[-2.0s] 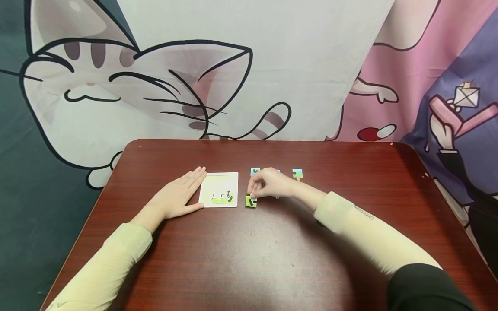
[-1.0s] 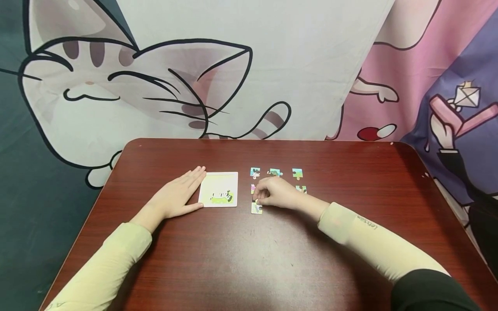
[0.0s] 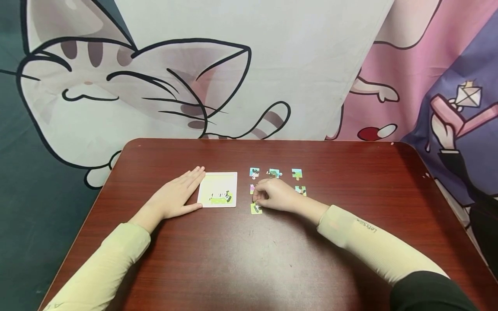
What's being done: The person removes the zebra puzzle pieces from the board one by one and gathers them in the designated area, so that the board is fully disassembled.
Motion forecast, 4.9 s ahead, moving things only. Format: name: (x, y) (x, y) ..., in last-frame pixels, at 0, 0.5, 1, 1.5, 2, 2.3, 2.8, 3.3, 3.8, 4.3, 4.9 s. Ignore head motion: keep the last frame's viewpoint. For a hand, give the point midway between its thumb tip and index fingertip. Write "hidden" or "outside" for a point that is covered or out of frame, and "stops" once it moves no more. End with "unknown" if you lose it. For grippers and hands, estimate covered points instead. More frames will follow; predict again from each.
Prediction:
right hand: (255, 202) (243, 196) (232, 193) (222, 193) (215, 192) (215, 196) stops

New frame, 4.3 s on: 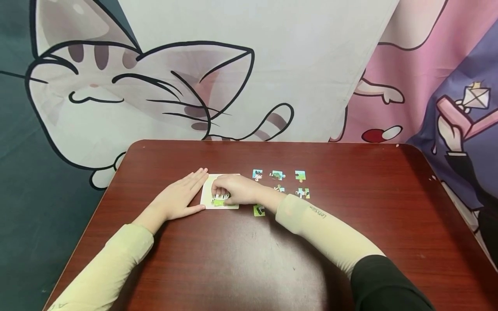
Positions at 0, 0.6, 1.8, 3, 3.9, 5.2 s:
green edge puzzle piece with zebra legs: (219, 201) (218, 201) (260, 195) (281, 212) stops
right hand: (219, 200) (216, 199) (259, 193) (279, 209) (278, 207) (236, 195)

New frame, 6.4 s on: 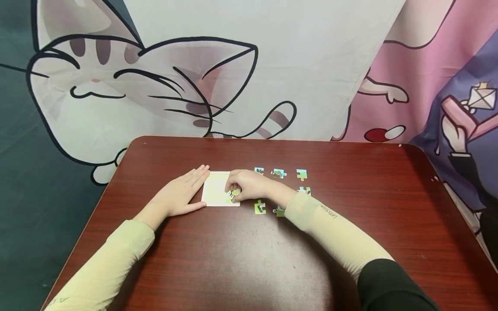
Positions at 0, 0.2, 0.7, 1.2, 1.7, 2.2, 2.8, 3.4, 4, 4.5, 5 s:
green corner puzzle piece with zebra stripes: (233, 194) (232, 194) (232, 195) (230, 197) (232, 197) (241, 196) (265, 193) (286, 197) (303, 204) (309, 211) (308, 212)
right hand: (228, 198) (228, 198) (228, 198) (226, 197) (229, 195) (240, 193) (265, 190) (286, 194) (303, 202) (308, 209) (308, 208)

